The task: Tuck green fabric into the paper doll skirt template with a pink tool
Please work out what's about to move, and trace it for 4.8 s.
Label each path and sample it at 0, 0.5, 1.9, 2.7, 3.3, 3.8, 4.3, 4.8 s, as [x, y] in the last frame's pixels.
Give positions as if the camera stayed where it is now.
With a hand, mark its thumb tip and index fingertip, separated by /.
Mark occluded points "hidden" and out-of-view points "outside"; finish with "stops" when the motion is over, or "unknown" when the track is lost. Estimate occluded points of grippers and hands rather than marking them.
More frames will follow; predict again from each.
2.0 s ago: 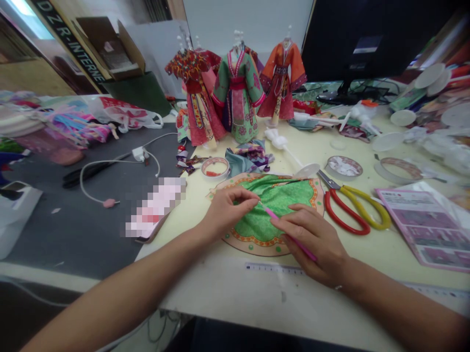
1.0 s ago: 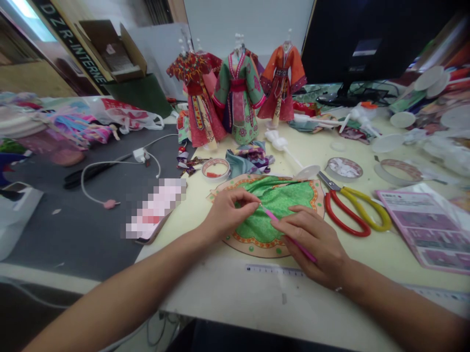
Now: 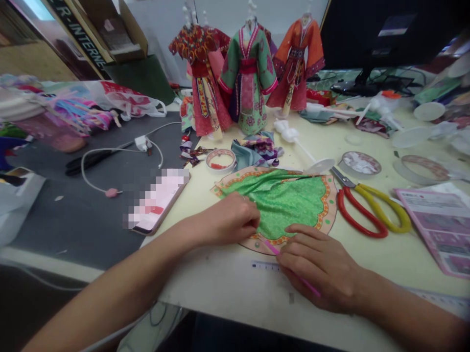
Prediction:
pink pen-shaped craft tool: [291, 267] [289, 264] [291, 254] [290, 265] [296, 277] [297, 277] [298, 276] [312, 228]
left hand: [251, 224]/[253, 234] [254, 227]/[254, 234] [254, 227]/[253, 234] [262, 232]/[253, 233] [261, 228]/[254, 232] [262, 230]/[253, 232] [264, 232]/[253, 232] [260, 225]/[251, 213]
right hand: [288, 264]/[277, 263] [287, 259]/[279, 261] [285, 254]/[278, 251] [291, 268]/[279, 265] [296, 279]/[283, 278] [296, 278]/[284, 277] [296, 279]/[286, 278] [306, 239]/[292, 231]

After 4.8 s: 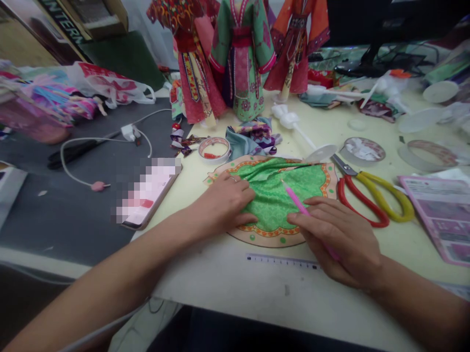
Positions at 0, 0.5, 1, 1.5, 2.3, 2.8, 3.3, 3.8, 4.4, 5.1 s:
pink pen-shaped craft tool: [310, 220] [300, 215] [289, 217] [310, 193] [306, 163] [319, 143] [285, 181] [303, 193] [301, 125] [292, 130]
green doll skirt with orange patterned border: [277, 199] [272, 198] [271, 199] [270, 200] [270, 193] [268, 185] [264, 187] [267, 194] [278, 204] [264, 196]
left hand: [255, 217]/[246, 204] [244, 196]/[241, 190] [244, 201]/[239, 190] [251, 191]/[246, 187] [253, 187]/[247, 183] [247, 160]/[242, 167] [243, 176]/[241, 175] [242, 170]/[240, 167] [308, 180]/[316, 178] [317, 203]/[321, 202]
right hand: [303, 231]/[288, 223] [298, 227]/[282, 218] [292, 226]/[277, 220] [311, 204]/[295, 196] [311, 178]/[298, 169] [320, 160]/[306, 151] [292, 196]/[280, 194] [312, 210]/[299, 208] [291, 151]/[284, 134] [283, 157]/[278, 141]

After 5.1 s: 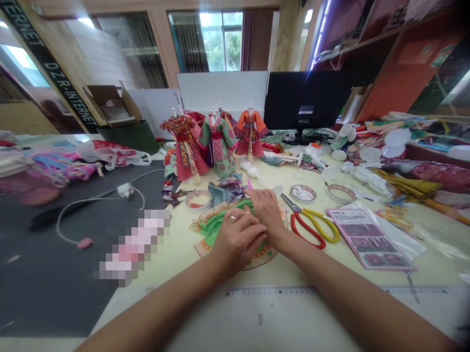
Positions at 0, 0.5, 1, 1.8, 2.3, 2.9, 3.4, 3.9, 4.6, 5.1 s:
pink pen-shaped craft tool: [250, 186] [248, 186] [251, 184] [250, 196] [248, 201] [247, 204] [246, 209] [246, 210] [258, 212] [260, 215]
left hand: [265, 232]/[267, 231] [265, 234]/[263, 235] [264, 234]/[260, 238] [240, 210]/[239, 214] [238, 216]/[237, 219] [240, 221]/[240, 219] [240, 224]/[243, 223] [239, 224]/[242, 227] [233, 217]/[234, 221] [239, 223]/[240, 226]
right hand: [247, 204]/[243, 193] [247, 201]/[242, 192] [250, 200]/[244, 189] [250, 217]/[248, 214] [247, 219]/[244, 215] [250, 220]/[244, 220] [249, 223]/[243, 224] [249, 224]/[243, 224] [257, 225]/[245, 215] [255, 228]/[250, 219]

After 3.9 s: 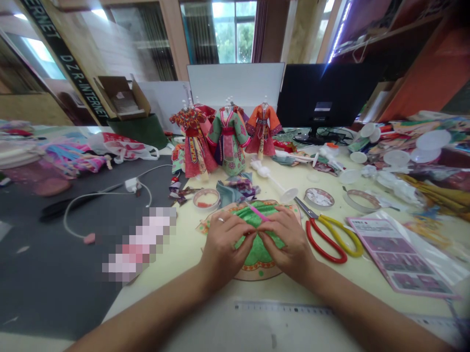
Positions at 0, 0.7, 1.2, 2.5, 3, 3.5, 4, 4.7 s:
pink pen-shaped craft tool: [261, 215] [275, 219] [277, 223] [271, 227] stops
left hand: [253, 231]/[256, 234] [247, 222]/[248, 227] [253, 229]/[254, 234] [258, 237]/[260, 241] stops
right hand: [264, 232]/[257, 232] [273, 233]/[261, 221] [270, 236]/[267, 227] [267, 240]/[265, 235] [267, 242]/[266, 238] stops

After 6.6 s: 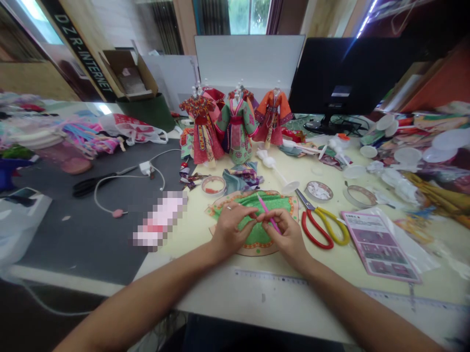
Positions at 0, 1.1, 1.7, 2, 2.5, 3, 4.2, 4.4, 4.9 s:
pink pen-shaped craft tool: [269, 215] [276, 212] [275, 232] [273, 235] [270, 237] [271, 238] [270, 237] [271, 237] [272, 256]
left hand: [256, 219]/[259, 212] [249, 211]/[248, 197] [245, 208]/[244, 195] [247, 209]/[246, 196] [248, 210]/[246, 197] [249, 212]/[247, 199] [248, 212]/[248, 200] [248, 211]/[248, 199] [243, 213]/[247, 204]
right hand: [265, 224]/[268, 219] [269, 228]/[269, 208] [276, 240]/[267, 228] [276, 243]/[266, 232] [273, 243]/[263, 234] [272, 243]/[262, 235] [273, 243]/[263, 235] [273, 243]/[262, 235] [273, 259]/[262, 253]

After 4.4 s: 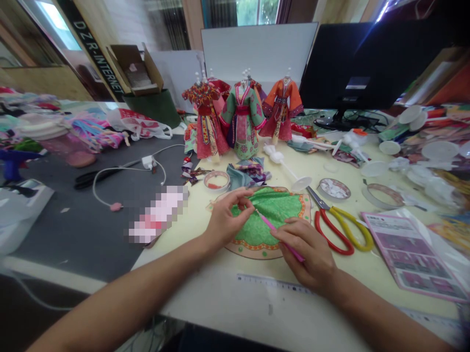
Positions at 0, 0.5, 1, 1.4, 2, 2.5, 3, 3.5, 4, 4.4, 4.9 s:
pink pen-shaped craft tool: [281, 238] [282, 260] [285, 278] [289, 284] [287, 279] [288, 278] stops
left hand: [253, 207]/[253, 194] [248, 209]/[253, 199] [248, 231]/[267, 219] [258, 240]/[273, 227] [264, 244]/[274, 232] stops
right hand: [283, 244]/[271, 234] [283, 264]/[270, 256] [287, 282]/[277, 282] [290, 289]/[282, 292] [288, 285]/[282, 286] [289, 284]/[282, 285] [287, 280]/[280, 280] [288, 277]/[280, 279] stops

